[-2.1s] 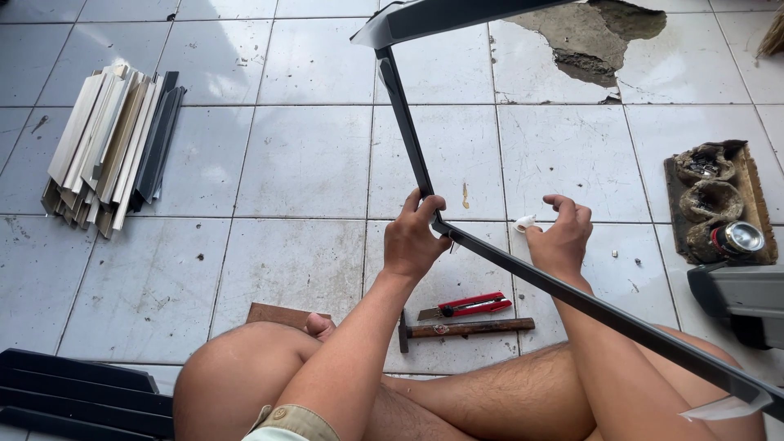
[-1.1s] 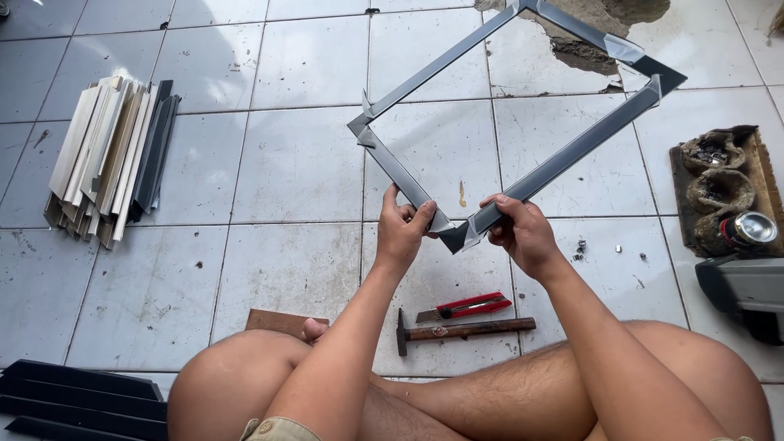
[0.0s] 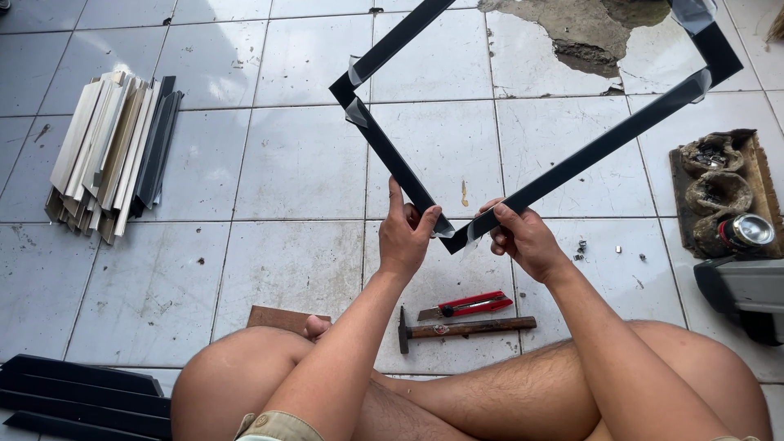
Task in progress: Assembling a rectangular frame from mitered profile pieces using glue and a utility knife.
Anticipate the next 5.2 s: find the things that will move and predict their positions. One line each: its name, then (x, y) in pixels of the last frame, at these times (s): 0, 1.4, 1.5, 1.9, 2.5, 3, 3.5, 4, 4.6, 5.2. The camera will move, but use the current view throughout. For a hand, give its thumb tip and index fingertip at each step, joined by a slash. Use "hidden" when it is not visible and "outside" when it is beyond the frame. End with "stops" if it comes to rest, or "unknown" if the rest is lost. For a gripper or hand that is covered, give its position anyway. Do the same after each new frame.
dark grey rectangular frame: (533, 86) (365, 148) (364, 144) (367, 152) (365, 150) (364, 150) (363, 151) (366, 150) (377, 152) (385, 149)
small white glue bottle: hidden (522, 218) (521, 212) (479, 227) (472, 237) (473, 238) (486, 224) (534, 223) (527, 221) (527, 221)
left hand: (434, 206)/(392, 175) (385, 197)/(377, 191) (383, 198)/(375, 192) (375, 204)/(368, 202) (376, 205)/(368, 203) (374, 206)/(366, 203) (375, 205)/(367, 203) (373, 198)/(372, 200) (383, 206)/(383, 207) (390, 201)/(391, 203)
right hand: (500, 205)/(485, 209) (518, 226)/(529, 210) (517, 217)/(519, 209) (475, 238)/(477, 231) (468, 246)/(469, 237) (467, 248)/(467, 240) (479, 226)/(481, 225) (527, 233)/(540, 208) (460, 224)/(478, 219) (480, 202)/(500, 205)

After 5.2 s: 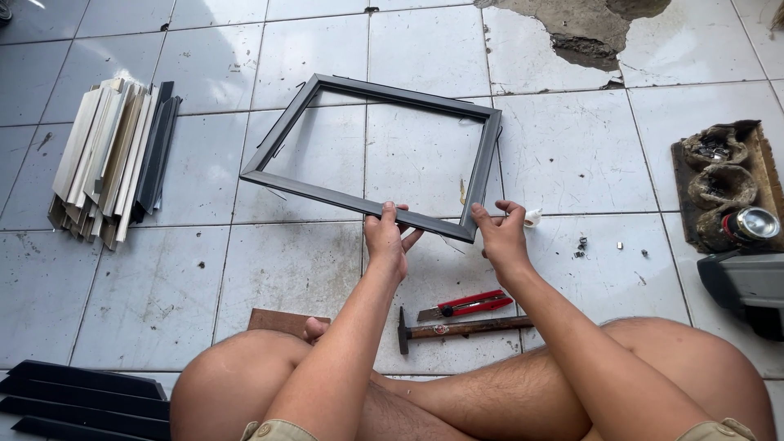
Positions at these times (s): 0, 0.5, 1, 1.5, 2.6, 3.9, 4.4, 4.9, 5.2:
dark grey rectangular frame: (381, 153) (374, 81) (528, 75) (457, 138) (508, 87) (327, 109) (412, 138) (405, 138) (409, 131)
small brown board: (283, 322) (283, 322) (283, 322) (283, 322) (283, 322) (320, 292) (422, 265) (431, 262) (437, 257)
left hand: (386, 204)/(388, 206) (423, 196)/(418, 192) (399, 190)/(395, 204) (411, 196)/(415, 207) (440, 193)/(417, 173) (357, 193)/(354, 182) (401, 200)/(401, 192) (393, 192)/(395, 185) (391, 184)/(393, 179)
right hand: (476, 205)/(497, 207) (437, 230)/(456, 200) (508, 185)/(498, 175) (497, 190)/(483, 180) (497, 183)/(486, 180) (367, 294)/(366, 279) (463, 277)/(455, 269) (453, 277)/(455, 242) (468, 247)/(459, 241)

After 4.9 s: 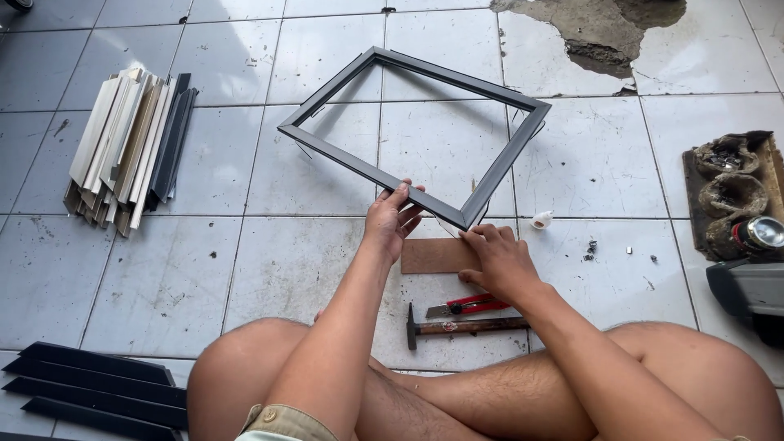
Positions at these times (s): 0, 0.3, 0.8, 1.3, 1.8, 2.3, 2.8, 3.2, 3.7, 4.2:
dark grey rectangular frame: (416, 132) (421, 126) (419, 124) (416, 129) (427, 137) (424, 138) (430, 142) stops
small brown board: (441, 256) (447, 252) (458, 271) (459, 249) stops
left hand: (403, 186)/(406, 180) (402, 178)/(404, 173) (403, 178)/(405, 171) (399, 185)/(404, 179) (412, 201)/(409, 203) (435, 222)/(429, 232) (414, 227)/(413, 235) (398, 315)/(401, 282) (448, 288)/(443, 249) (458, 296)/(441, 246)
right hand: (463, 272)/(464, 237) (478, 242)/(469, 236) (491, 266)/(470, 245) (509, 199)/(516, 183) (477, 218)/(472, 234) (476, 222)/(475, 244) (565, 232)/(559, 242) (650, 288)/(646, 283) (640, 239)/(630, 232) (778, 216)/(767, 217)

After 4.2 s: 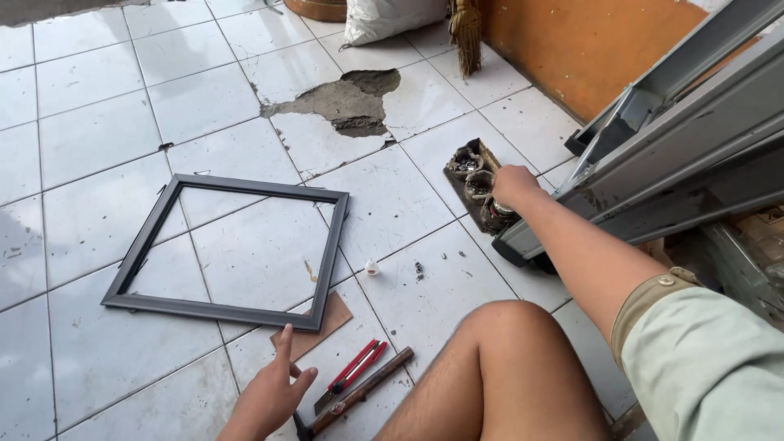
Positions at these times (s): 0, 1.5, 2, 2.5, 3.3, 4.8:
worn cardboard tray with cups and a can: (483, 186) (461, 190) stops
right hand: (503, 189)/(500, 191) (465, 199)/(464, 190) (464, 188)/(460, 185) (435, 227)/(434, 228) (463, 195)/(457, 185) (417, 202)/(407, 203)

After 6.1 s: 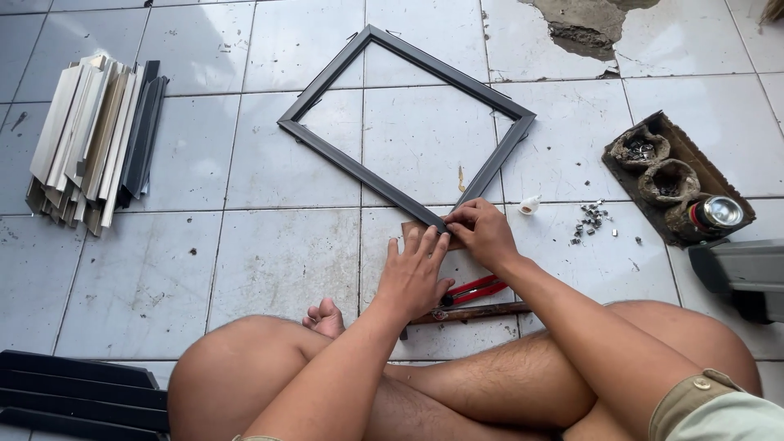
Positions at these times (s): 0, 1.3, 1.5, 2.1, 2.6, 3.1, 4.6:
red utility knife: (472, 292) (472, 292) (472, 292) (491, 276) (529, 279) stops
wooden-handled hammer: (468, 312) (468, 312) (468, 312) (468, 312) (458, 318) (477, 250) (465, 239)
left hand: (449, 279)/(442, 236) (442, 274)/(434, 235) (437, 267)/(427, 231) (421, 263)/(408, 228) (409, 266)/(406, 251) (413, 268)/(419, 235) (419, 263)/(426, 227)
right hand: (452, 227)/(446, 223) (453, 241)/(453, 226) (452, 237)/(452, 221) (512, 286)/(505, 265) (468, 325)/(449, 305) (475, 261)/(468, 248) (461, 233)/(453, 196)

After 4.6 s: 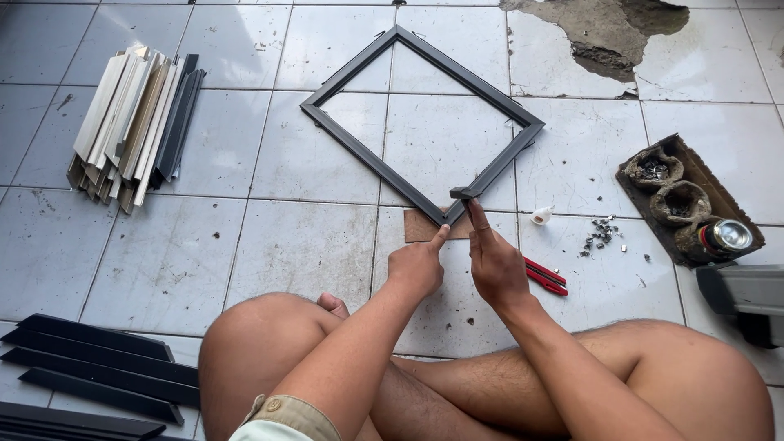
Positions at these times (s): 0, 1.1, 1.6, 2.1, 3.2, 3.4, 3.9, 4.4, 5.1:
wooden-handled hammer: (483, 236) (478, 245) (496, 257) (491, 276) (491, 276) (491, 276) (491, 276) (485, 262) (486, 262)
left hand: (432, 262)/(440, 229) (432, 259)/(441, 228) (434, 243)/(438, 228) (422, 288)/(425, 284) (437, 265)/(441, 233) stops
right hand: (476, 234)/(470, 198) (469, 238)/(461, 202) (493, 262)/(499, 239) (460, 323)/(451, 307) (455, 217)/(442, 210) (451, 217)/(441, 206) (452, 221)/(446, 194) (490, 262)/(497, 233) (474, 243)/(467, 207)

